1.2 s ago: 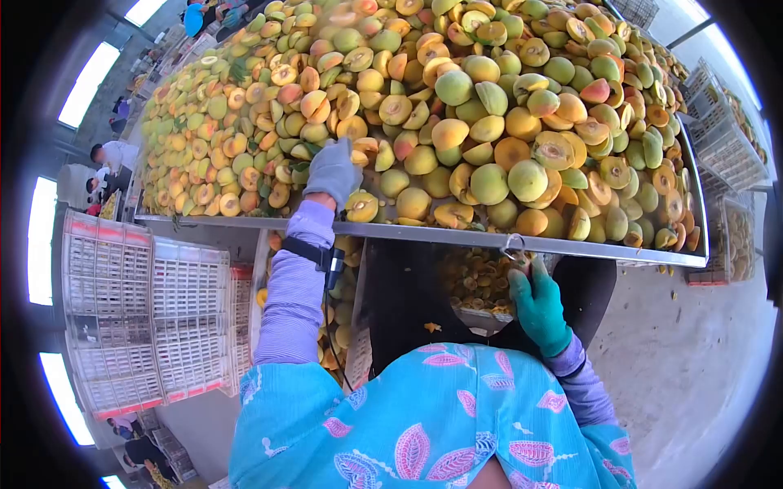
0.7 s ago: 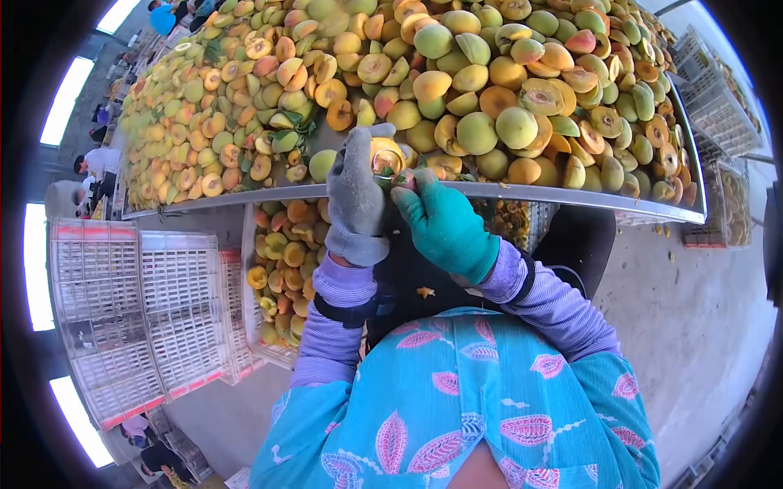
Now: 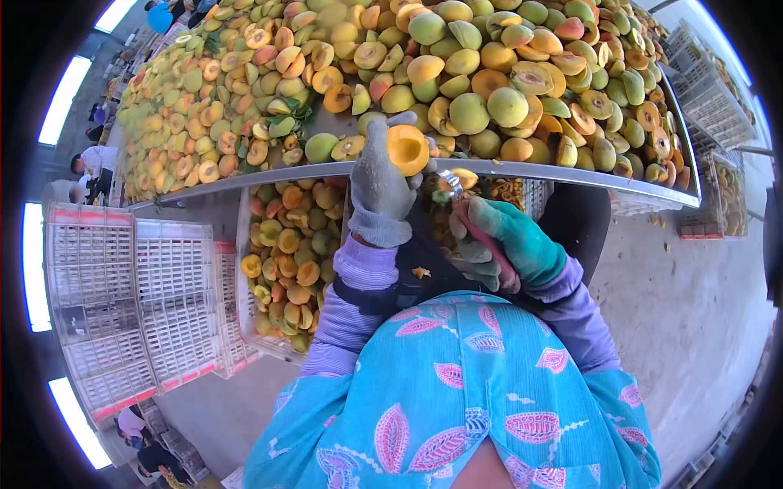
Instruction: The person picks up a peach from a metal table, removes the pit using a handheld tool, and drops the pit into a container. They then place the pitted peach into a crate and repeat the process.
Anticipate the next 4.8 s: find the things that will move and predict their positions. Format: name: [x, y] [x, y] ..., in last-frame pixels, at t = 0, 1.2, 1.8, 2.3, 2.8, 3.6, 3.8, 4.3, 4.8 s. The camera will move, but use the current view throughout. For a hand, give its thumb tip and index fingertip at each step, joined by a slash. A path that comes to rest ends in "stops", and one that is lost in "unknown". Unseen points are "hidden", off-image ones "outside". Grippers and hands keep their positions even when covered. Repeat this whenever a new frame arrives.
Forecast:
metal pitting tool with reddish handle: [462, 208] [460, 201] [395, 162] [395, 161] [393, 176] [490, 220] [436, 204] [433, 213] [484, 230]
green-skinned peach half: [322, 148] [322, 148] [357, 130] [385, 145] [395, 153] [414, 162] [417, 179] [430, 188] [252, 333]
left hand: [406, 129]/[415, 126] [235, 238]/[234, 242] [337, 109]/[371, 105] [353, 119]/[381, 113] [356, 121]/[398, 127] [379, 133]/[421, 132] [439, 186]/[420, 148] [425, 178]/[433, 153] [263, 297]/[252, 300]
right hand: [474, 205]/[464, 236] [457, 217]/[464, 227] [398, 179]/[413, 168] [386, 178]/[405, 176] [399, 174]/[390, 213] [478, 232]/[483, 238] [437, 227]/[452, 207] [437, 245]/[444, 227] [481, 235]/[480, 235]

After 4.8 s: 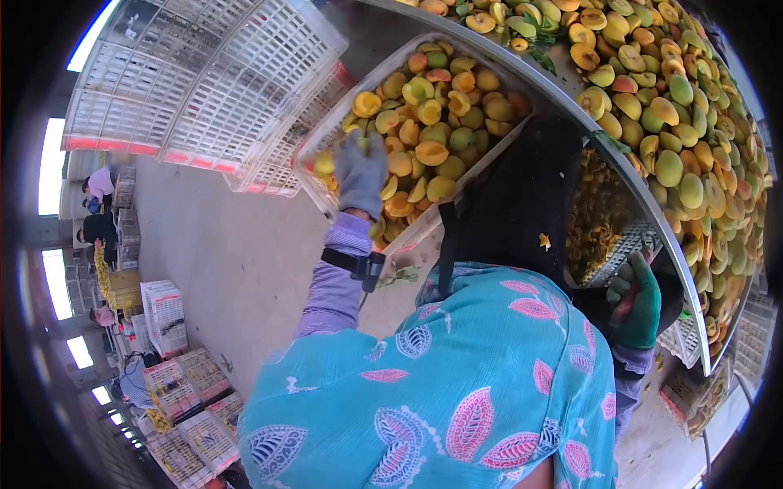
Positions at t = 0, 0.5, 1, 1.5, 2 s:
metal pitting tool with reddish handle: [644, 254] [663, 252] [660, 163] [662, 185] [657, 182]
yellow peach half: [591, 103] [591, 103] [635, 113] [643, 161] [645, 164]
left hand: [377, 138]/[358, 132] [586, 86]/[587, 69] [652, 106]/[649, 99] [665, 159]/[666, 151] [672, 136]/[672, 154]
right hand: [640, 255]/[637, 255] [653, 265]/[653, 265] [654, 179]/[660, 177] [658, 196]/[656, 196] [659, 191]/[649, 191]

